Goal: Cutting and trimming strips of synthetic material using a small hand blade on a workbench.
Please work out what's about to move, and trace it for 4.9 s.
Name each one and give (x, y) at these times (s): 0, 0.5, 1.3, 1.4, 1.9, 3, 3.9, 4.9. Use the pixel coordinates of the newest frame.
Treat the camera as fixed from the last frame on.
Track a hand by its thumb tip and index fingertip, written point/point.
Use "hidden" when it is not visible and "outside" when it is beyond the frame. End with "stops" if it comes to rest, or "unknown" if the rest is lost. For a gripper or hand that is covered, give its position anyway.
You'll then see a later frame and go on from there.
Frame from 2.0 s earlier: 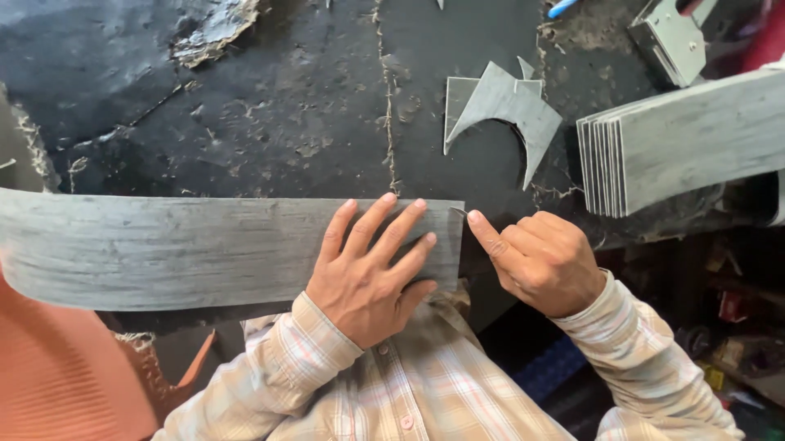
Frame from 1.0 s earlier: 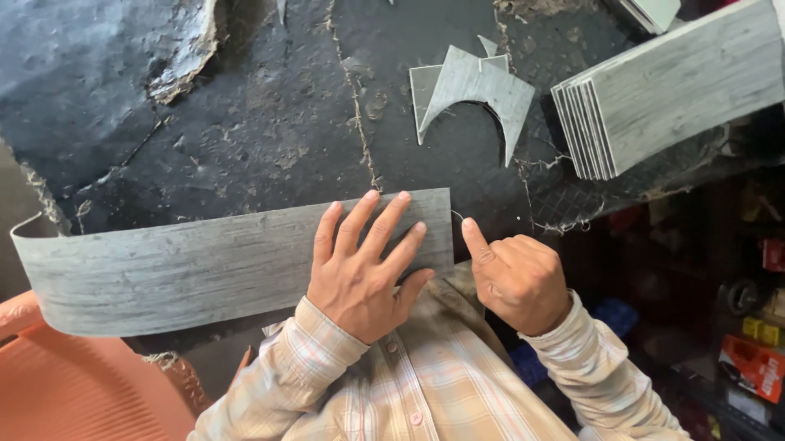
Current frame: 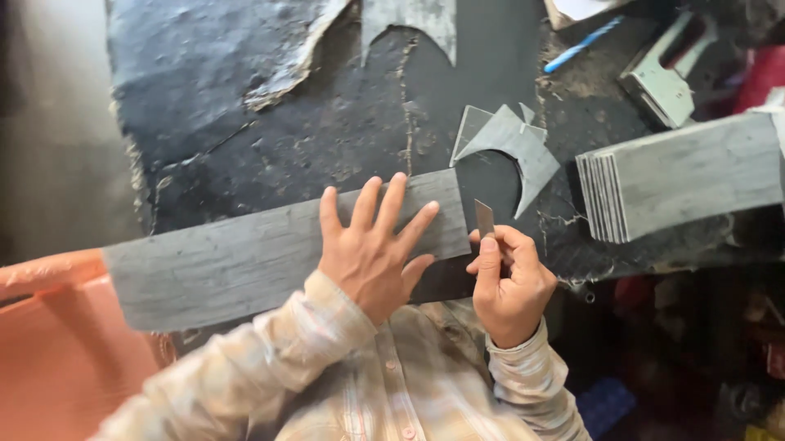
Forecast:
long grey wood-grain strip: (282, 255) (374, 303) (386, 295) (385, 296) (388, 298) (388, 305) (394, 302) (392, 267)
small hand blade with yellow handle: (486, 223) (463, 217) (447, 197) (447, 197) (451, 200) (454, 225) (564, 258) (572, 239)
left hand: (428, 261)/(429, 201) (408, 257)/(385, 193) (410, 256)/(389, 192) (411, 254)/(389, 191) (414, 254)/(390, 191) (418, 252)/(392, 187) (451, 228)/(449, 227) (454, 196)/(463, 192)
right hand: (488, 237)/(493, 227) (468, 229)/(472, 207) (463, 226)/(448, 195) (464, 228)/(449, 195) (459, 237)/(450, 199) (453, 262)/(457, 227) (498, 229)/(545, 204) (485, 203)/(498, 192)

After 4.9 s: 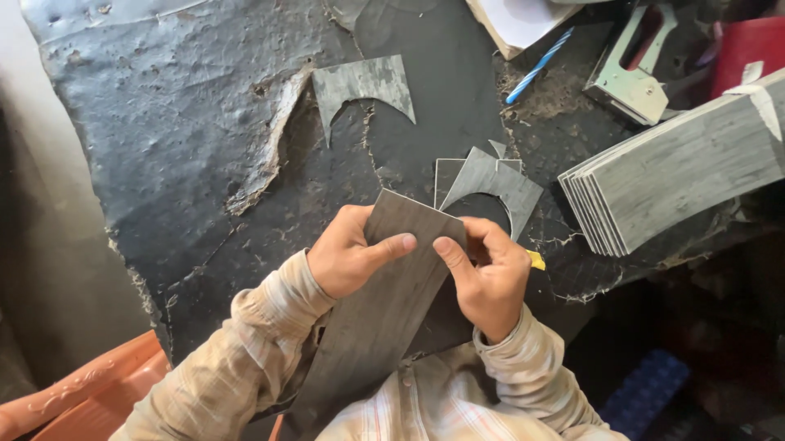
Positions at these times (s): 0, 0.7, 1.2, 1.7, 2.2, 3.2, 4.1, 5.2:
long grey wood-grain strip: (368, 318) (362, 337) (361, 356) (368, 352) (366, 355) (364, 358) (372, 345) (379, 345)
small hand blade with yellow handle: (530, 258) hidden hidden hidden hidden (488, 253) hidden (491, 249)
left hand: (412, 241)/(422, 233) (410, 259)/(422, 250) (423, 275)/(423, 274) (419, 288)/(412, 288) (420, 294)/(414, 289) (416, 287)/(407, 287) (412, 272)/(399, 273) (409, 262)/(395, 273)
right hand: (442, 240)/(454, 226) (521, 269)/(519, 265) (416, 257)/(401, 225) (407, 271)/(396, 230) (413, 275)/(408, 252) (428, 274)/(406, 267) (403, 247)/(405, 238) (411, 252)/(414, 248)

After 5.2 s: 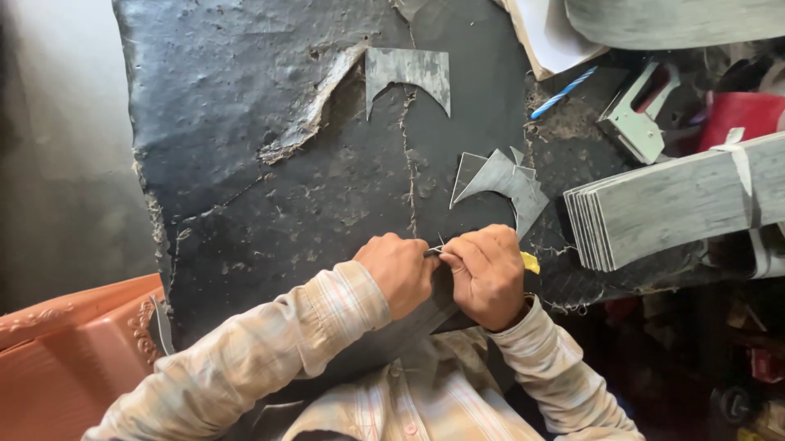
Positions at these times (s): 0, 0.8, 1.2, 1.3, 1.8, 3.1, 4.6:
long grey wood-grain strip: (392, 337) (356, 319) (411, 298) (414, 298) (432, 318) (401, 383) (386, 368)
small hand blade with yellow handle: (525, 261) (490, 242) (511, 262) (497, 270) (461, 337) (431, 311) (577, 335)
left hand: (434, 262)/(415, 271) (414, 233)/(390, 244) (408, 286)/(381, 303) (410, 305)/(385, 325) (420, 342)/(408, 366) (440, 299)/(437, 294) (431, 323)/(434, 293)
right hand: (444, 250)/(449, 246) (498, 264)/(513, 235) (511, 267)/(526, 266) (503, 276)/(514, 273) (494, 345)/(494, 339) (462, 324)/(464, 311) (558, 334)/(568, 327)

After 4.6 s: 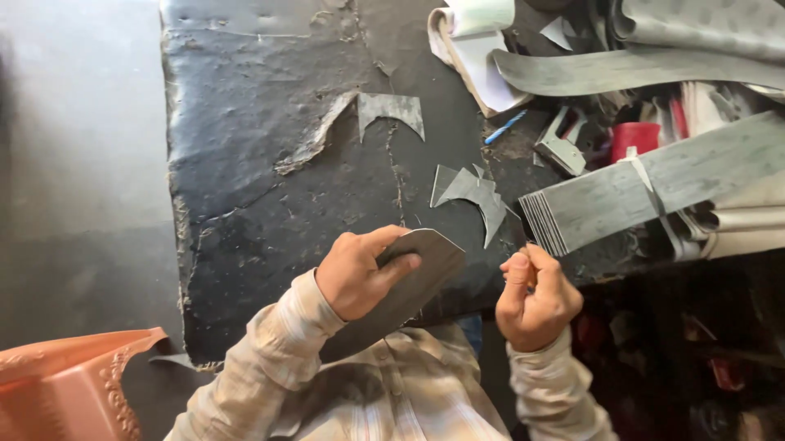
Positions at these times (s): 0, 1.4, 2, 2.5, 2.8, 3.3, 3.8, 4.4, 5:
long grey wood-grain strip: (386, 306) (361, 324) (378, 322) (379, 331) (371, 336) (374, 321) (386, 317) (387, 308) (390, 276)
small hand blade with yellow handle: (526, 251) (477, 233) (446, 203) (405, 221) (410, 223) (418, 227) (402, 230) (521, 180) (509, 209)
left hand: (417, 258)/(416, 241) (403, 266)/(373, 282) (398, 257)/(382, 272) (401, 264)/(385, 281) (383, 281)/(368, 296) (386, 273)/(363, 290) (393, 280)/(375, 294) (383, 280)/(367, 291) (404, 217)/(412, 239)
right hand: (513, 255)/(518, 247) (477, 242)/(478, 236) (461, 201)/(461, 199) (440, 236)/(428, 214) (553, 184)/(554, 171) (458, 244)/(447, 219) (436, 255)/(423, 229) (543, 208)/(539, 192) (472, 224)/(495, 218)

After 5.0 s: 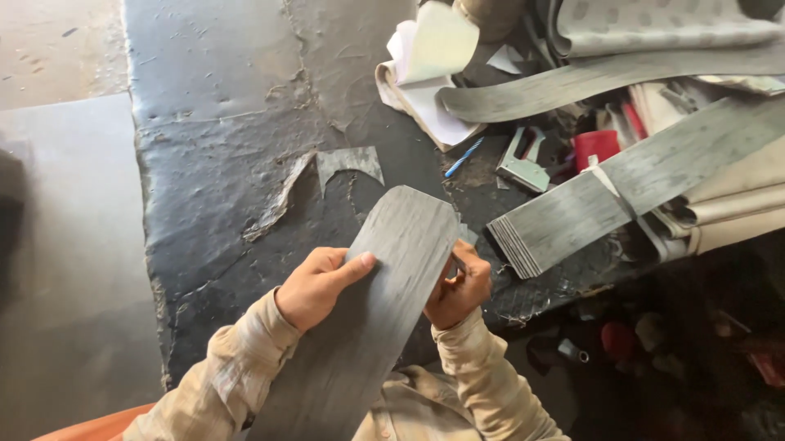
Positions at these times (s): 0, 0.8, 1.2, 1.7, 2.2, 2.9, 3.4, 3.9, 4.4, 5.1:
long grey wood-grain strip: (362, 318) (380, 342) (398, 348) (402, 349) (390, 349) (383, 351) (375, 351) (337, 333) (309, 378) (318, 388)
small hand blade with yellow handle: (466, 239) (473, 259) (492, 219) (490, 251) (459, 251) (433, 245) (404, 235) (374, 225) (323, 329) (314, 341)
left hand: (368, 259)/(381, 280) (387, 281)/(360, 308) (402, 306)/(373, 328) (397, 305)/(364, 329) (384, 307)/(387, 323) (372, 313)/(383, 328) (362, 322)/(354, 341) (329, 351)/(314, 363) (306, 402)/(293, 363) (311, 414)/(297, 365)
right hand: (433, 258)/(455, 249) (418, 262)/(458, 245) (508, 207)/(517, 217) (458, 267)/(504, 249) (442, 251)/(461, 240) (405, 253)/(423, 234) (410, 235)/(417, 225) (359, 255)/(355, 253) (344, 316)/(340, 310) (351, 348)/(333, 328)

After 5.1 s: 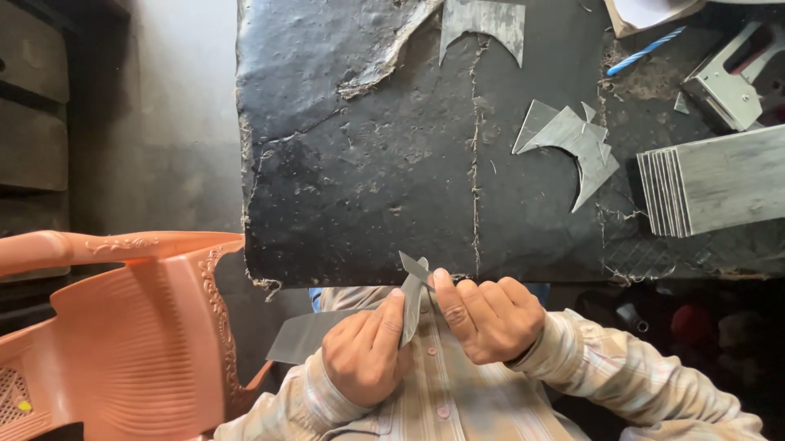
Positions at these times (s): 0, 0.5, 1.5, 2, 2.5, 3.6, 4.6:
long grey wood-grain strip: (408, 316) (410, 283) (457, 250) (451, 253) (428, 327) (424, 326) (432, 326)
small hand blade with yellow handle: (418, 271) (460, 232) (447, 252) (491, 225) (524, 266) (514, 262) (501, 251)
left hand: (393, 335)/(395, 288) (408, 283)/(409, 270) (450, 265)/(456, 245) (463, 255)/(462, 246) (493, 282)/(491, 286) (496, 279)/(485, 290) (507, 287)/(482, 290)
right hand: (454, 291)/(443, 267) (474, 254)/(479, 231) (486, 271)/(483, 249) (525, 242)/(526, 228) (518, 262)/(528, 254) (504, 265)/(517, 249) (493, 259)/(508, 242)

